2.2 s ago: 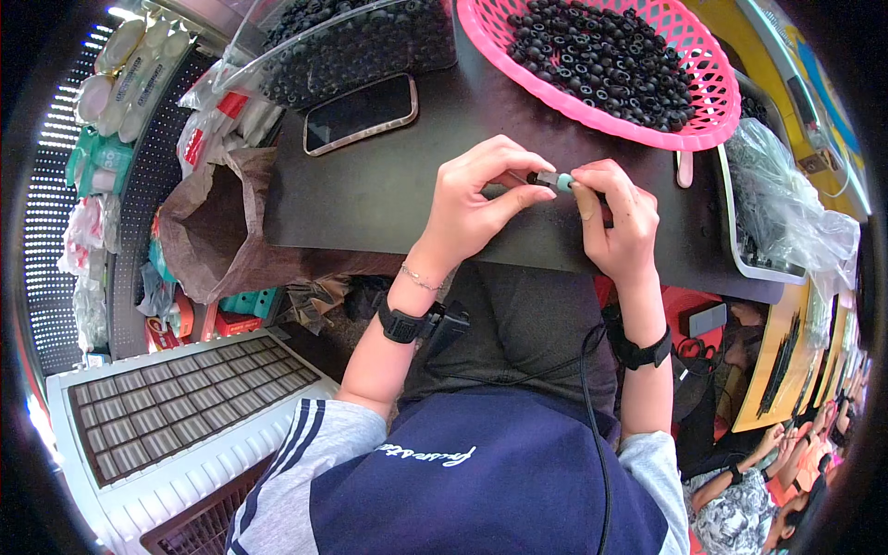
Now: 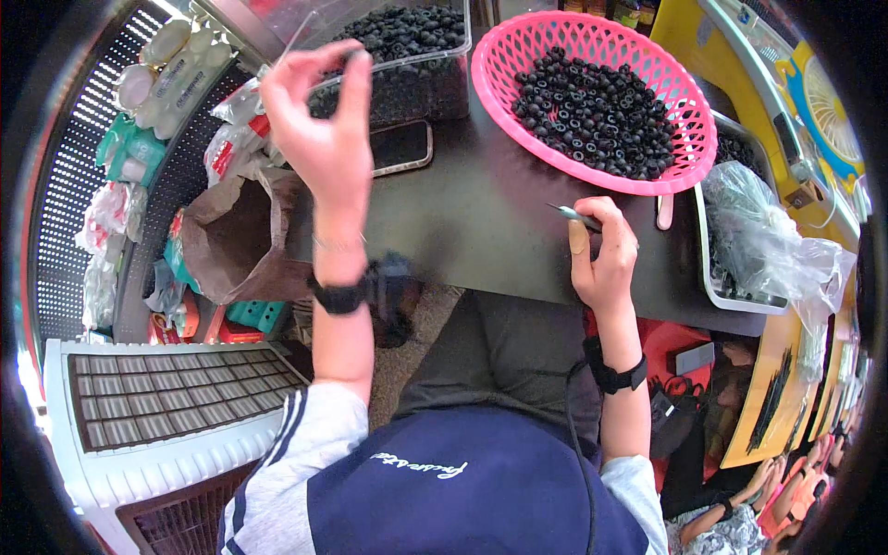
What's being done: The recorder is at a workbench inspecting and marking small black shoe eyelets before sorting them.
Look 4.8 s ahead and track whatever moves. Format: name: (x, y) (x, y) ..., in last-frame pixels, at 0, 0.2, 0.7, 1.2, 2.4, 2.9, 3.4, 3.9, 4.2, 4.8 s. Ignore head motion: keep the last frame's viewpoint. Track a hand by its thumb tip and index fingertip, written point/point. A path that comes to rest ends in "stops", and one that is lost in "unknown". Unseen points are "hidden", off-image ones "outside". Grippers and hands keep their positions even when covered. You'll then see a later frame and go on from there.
teal-handled craft knife: (590, 222) (584, 224) (584, 220) (582, 214) (573, 227) (571, 229) (583, 227) (577, 231) stops
small black eyelet cap: hidden hidden hidden (491, 160) (523, 218) (518, 222) (518, 225) (533, 234) stops
left hand: (364, 57)/(320, 56) (391, 31)/(347, 2) (522, 112)/(530, 106) (498, 171)/(491, 152) (523, 231)/(524, 203) (521, 233)/(518, 207) (526, 238)/(518, 211) (536, 252)/(537, 210) (537, 247)/(540, 213) (536, 243)/(535, 218)
right hand: (573, 219)/(583, 209) (563, 222)/(573, 212) (563, 216)/(572, 206) (562, 210)/(572, 201) (555, 234)/(562, 218) (548, 240)/(555, 223) (564, 226)/(574, 212) (552, 232)/(564, 219) stops

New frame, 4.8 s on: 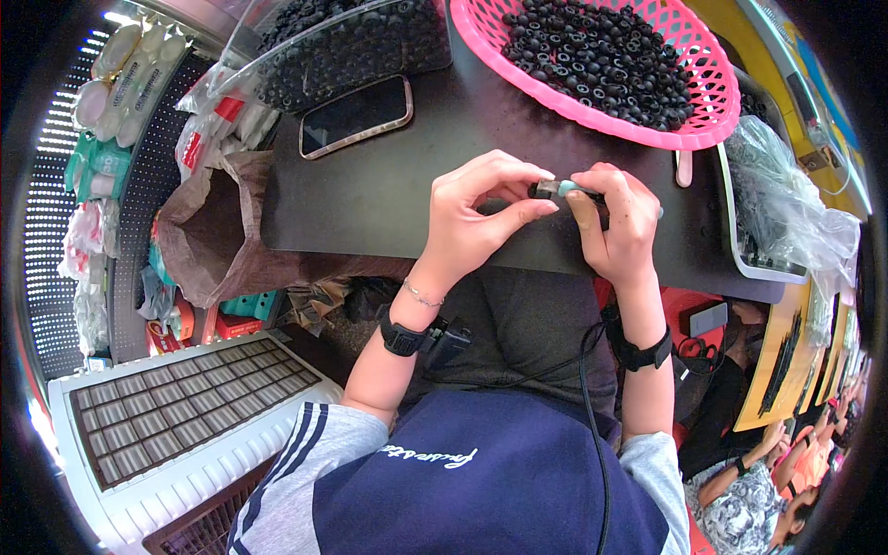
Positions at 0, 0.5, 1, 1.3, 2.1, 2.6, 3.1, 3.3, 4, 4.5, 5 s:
left hand: (546, 206)/(544, 177) (547, 206)/(543, 178) (542, 203)/(540, 177) (541, 196)/(537, 170) outside (542, 34)/(519, 36) (536, 80)/(532, 60) (551, 42)/(557, 27) (525, 180)/(525, 151) (530, 193)/(526, 156) (532, 199)/(525, 167)
right hand: (565, 193)/(578, 181) (565, 193)/(578, 181) (565, 193)/(577, 182) (586, 175)/(598, 168) (586, 175)/(597, 164) (575, 176)/(583, 168) (574, 177)/(583, 168) (575, 175)/(584, 166) (567, 191)/(587, 178) (558, 198)/(575, 180) (554, 205)/(568, 187)

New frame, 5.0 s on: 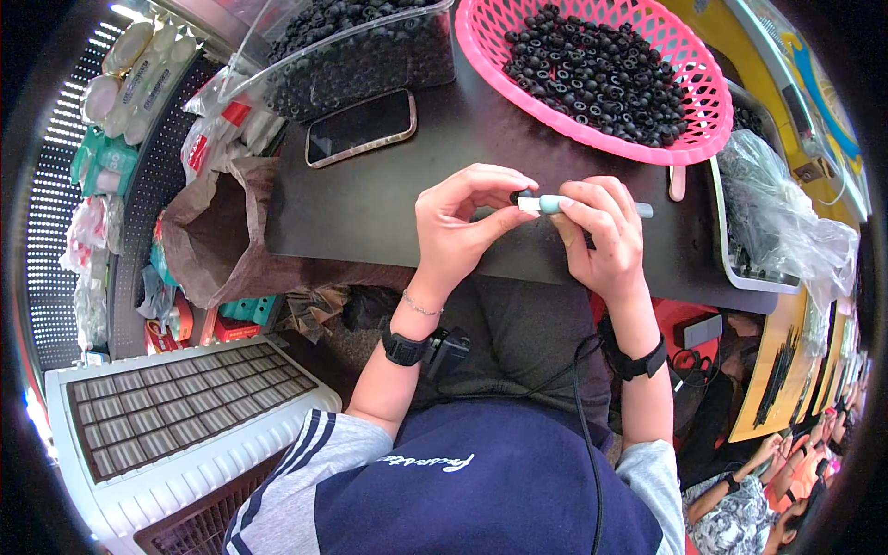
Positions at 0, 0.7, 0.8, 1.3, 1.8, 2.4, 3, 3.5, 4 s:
teal-handled craft knife: (583, 207) (590, 206) (588, 207) (589, 209) (588, 210) (587, 211) (591, 210) (599, 200) (599, 198)
small black eyelet cap: (520, 197) (530, 203) (533, 204) (534, 205) (533, 207) (532, 207) (532, 208) (533, 201) (313, 10)
left hand: (528, 212)/(522, 181) (537, 219)/(529, 183) (541, 219)/(535, 180) (542, 224)/(544, 189) (542, 224)/(541, 192) unknown
right hand: (549, 218)/(562, 201) (566, 204)/(575, 188) (565, 207)/(570, 191) (565, 203)/(574, 196) (565, 200)/(576, 201) (562, 199)/(573, 204) (569, 198)/(577, 197) (582, 188)/(588, 186) (580, 184)/(586, 184)

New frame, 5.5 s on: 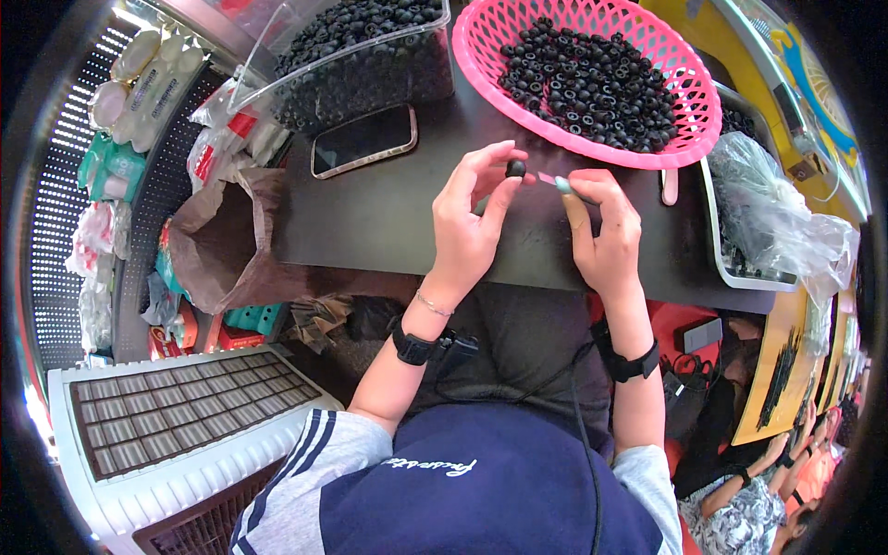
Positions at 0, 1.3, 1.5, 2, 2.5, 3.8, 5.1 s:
small black eyelet cap: (516, 169) (520, 196) (519, 197) (538, 204) (536, 202) (532, 202) (491, 162)
left hand: (516, 182)/(513, 149) (526, 204)/(525, 180) (525, 203)/(523, 180) (544, 220)/(540, 177) (544, 218)/(544, 183) (543, 213)/(538, 189) (494, 168)/(490, 148)

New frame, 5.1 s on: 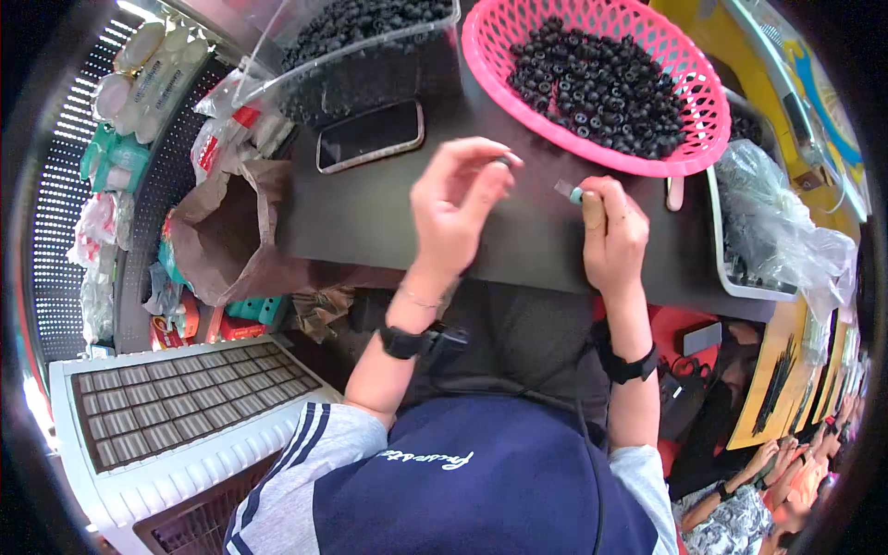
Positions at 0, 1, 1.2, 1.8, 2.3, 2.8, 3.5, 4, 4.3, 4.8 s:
small black eyelet cap: hidden hidden (556, 46) (527, 189) (531, 191) (529, 198) (542, 210) stops
left hand: (504, 168)/(500, 148) (540, 79)/(535, 65) (558, 57)/(554, 40) (531, 200)/(531, 172) (539, 208)/(540, 177) (537, 213)/(534, 184) (546, 228)/(546, 189) stops
right hand: (582, 191)/(586, 192) (568, 196)/(573, 190) (574, 193)/(581, 191) (568, 218)/(567, 193) (570, 215)/(567, 192) (566, 210)/(569, 192) (568, 199)/(574, 202) stops

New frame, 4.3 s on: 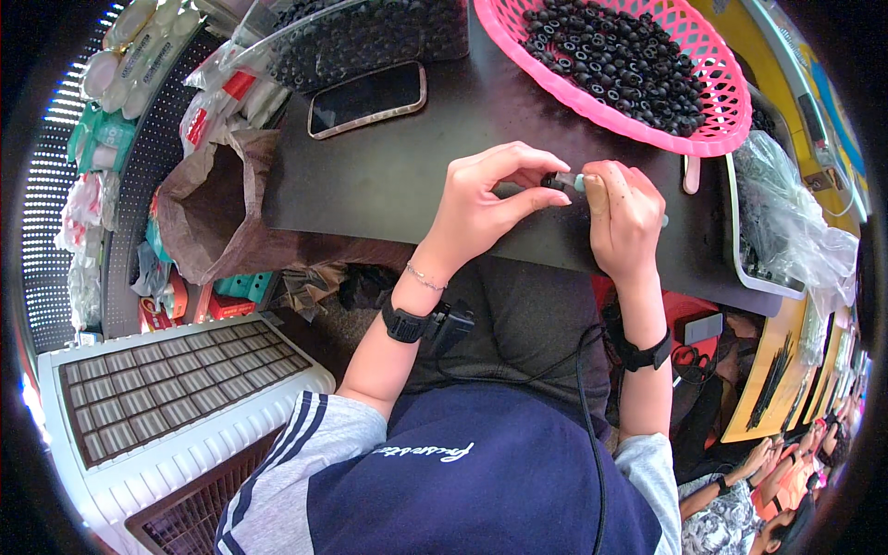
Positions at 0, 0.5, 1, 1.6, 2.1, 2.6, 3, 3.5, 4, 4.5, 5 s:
teal-handled craft knife: (605, 194) (604, 195) (605, 194) (604, 186) (612, 186) (619, 183) (610, 185) (611, 184) (612, 182) (604, 180) (598, 181)
small black eyelet cap: (551, 182) (548, 180) (543, 171) (539, 170) (541, 167) (448, 79) hidden hidden hidden hidden hidden
small black eyelet cap: hidden hidden hidden hidden hidden hidden hidden hidden (575, 16) (529, 152) (539, 162)
left hand: (555, 200)/(558, 166) (555, 198)/(558, 168) (549, 188)/(546, 154) (548, 184)/(546, 153) (543, 174)/(544, 153) (451, 85)/(420, 58) outside (581, 59)/(589, 52) (568, 24)/outside (526, 167)/(529, 133) (527, 173)/(545, 144)
right hand: (582, 174)/(587, 174) (579, 175)/(586, 178) (575, 188)/(591, 175) (569, 191)/(589, 171) (579, 185)/(600, 168) (590, 174)/(607, 164) (576, 171)/(592, 162) (573, 172)/(591, 168) (576, 167)/(591, 162) (575, 184)/(588, 163) (568, 187)/(582, 166)

